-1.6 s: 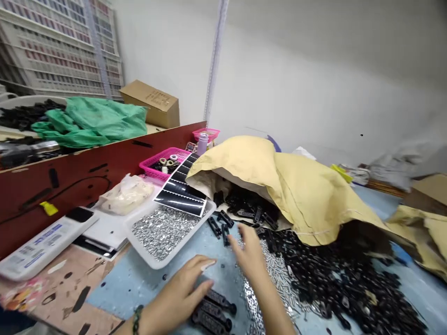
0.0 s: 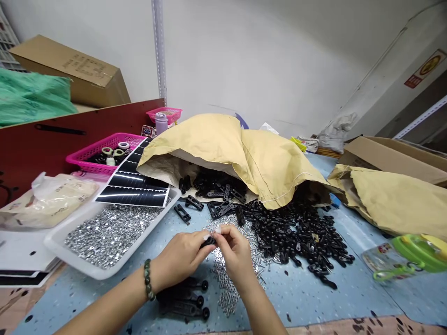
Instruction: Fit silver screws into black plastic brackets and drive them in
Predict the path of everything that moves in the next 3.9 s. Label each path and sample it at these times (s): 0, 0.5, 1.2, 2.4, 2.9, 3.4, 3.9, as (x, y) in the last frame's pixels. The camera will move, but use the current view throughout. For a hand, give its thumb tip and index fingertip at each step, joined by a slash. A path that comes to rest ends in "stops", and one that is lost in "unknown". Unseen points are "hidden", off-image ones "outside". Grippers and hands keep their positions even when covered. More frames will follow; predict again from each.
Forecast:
black plastic bracket: (208, 242) (203, 249) (205, 261) (185, 271) stops
black plastic bracket: hidden hidden hidden (199, 224) (200, 236) (194, 235) (202, 248)
left hand: (213, 245)/(209, 246) (204, 252)/(203, 256) (204, 257)/(210, 260) (206, 227)/(204, 231) (208, 237)/(207, 243) (198, 236)/(202, 236) (201, 247)/(207, 250)
right hand: (216, 235)/(215, 237) (215, 250)/(212, 249) (216, 268)/(211, 268) (233, 218)/(231, 216) (214, 236)/(211, 233) (208, 254)/(208, 253) (210, 256)/(205, 255)

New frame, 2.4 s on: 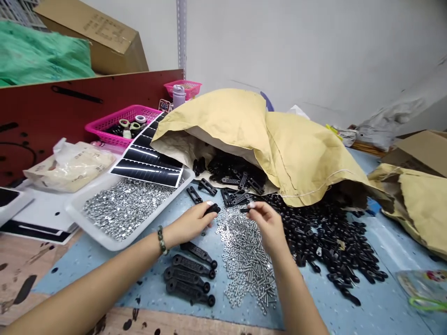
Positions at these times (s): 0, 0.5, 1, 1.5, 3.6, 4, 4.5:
black plastic bracket: (212, 209) (212, 224) (205, 220) (212, 233) hidden (193, 246) (193, 246)
left hand: (218, 213)/(215, 217) (220, 226)/(219, 231) (209, 222)/(213, 222) (211, 232)/(217, 236) (202, 269)/(202, 259) (249, 238)/(257, 237) (259, 231)/(260, 232)
right hand: (249, 208)/(246, 205) (227, 226)/(224, 222) (217, 240)/(218, 239) (220, 243)/(215, 241) (216, 251)/(223, 238) (267, 243)/(261, 244) (266, 255)/(262, 252)

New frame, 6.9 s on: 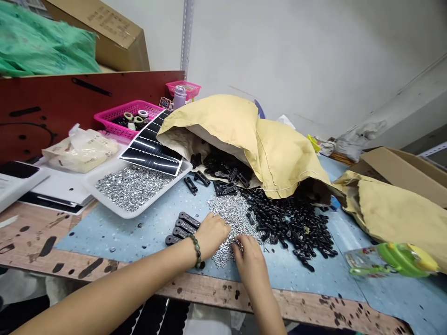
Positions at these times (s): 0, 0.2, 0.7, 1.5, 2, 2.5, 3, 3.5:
green electric screwdriver: hidden outside outside (358, 295) (249, 210) (231, 203) (225, 193) (224, 195)
left hand: (221, 231)/(225, 236) (223, 226)/(225, 232) (186, 255)/(195, 253) (186, 262)/(194, 219) (187, 255)/(195, 220) (188, 256)/(195, 219) unknown
right hand: (237, 241)/(233, 239) (237, 240)/(232, 242) (247, 254)/(246, 245) (315, 274)/(326, 262) (227, 207)/(230, 205) (216, 206)/(219, 203) (213, 201)/(216, 199) (209, 202)/(212, 201)

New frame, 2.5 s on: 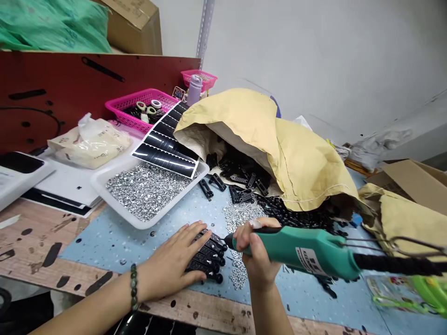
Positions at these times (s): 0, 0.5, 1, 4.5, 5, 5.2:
green electric screwdriver: (297, 248) (290, 234) (284, 233) outside hidden hidden
sheet of black stickers: (154, 327) (154, 327) (154, 327) (154, 327) outside outside
right hand: (252, 230)/(255, 227) (248, 224)/(251, 221) (242, 224)/(245, 222) outside outside outside

